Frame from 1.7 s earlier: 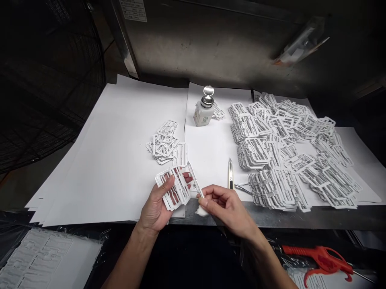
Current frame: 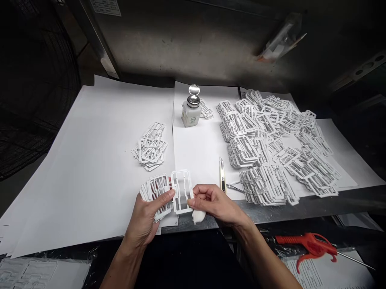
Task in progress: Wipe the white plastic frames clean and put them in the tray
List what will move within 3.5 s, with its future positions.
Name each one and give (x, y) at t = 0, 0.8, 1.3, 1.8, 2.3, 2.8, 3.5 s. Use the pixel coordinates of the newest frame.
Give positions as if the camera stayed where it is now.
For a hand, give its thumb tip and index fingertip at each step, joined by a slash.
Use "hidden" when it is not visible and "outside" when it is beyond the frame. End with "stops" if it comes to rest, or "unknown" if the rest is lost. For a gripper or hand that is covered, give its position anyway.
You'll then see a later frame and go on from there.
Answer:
stack of white plastic frames: (156, 197) (153, 199) (164, 198) (169, 202) (169, 206) (166, 204) (162, 200)
white plastic frame: (182, 191) (181, 191) (181, 192) (187, 197) (179, 206) (177, 203) (173, 195)
white cotton wad: (198, 216) (207, 220) (203, 221) (198, 222) (193, 224) (193, 181) (191, 213)
left hand: (174, 193)/(169, 173) (171, 189)/(165, 174) (177, 190)/(177, 180) (179, 195)/(185, 192) (173, 190)/(183, 187) (171, 187)/(180, 184) (165, 182)/(177, 180)
right hand: (189, 203)/(197, 205) (195, 207)/(192, 205) (184, 215)/(190, 220) (177, 228)/(181, 231) (191, 209)/(194, 212) (193, 181)/(190, 179) (191, 217)/(186, 216)

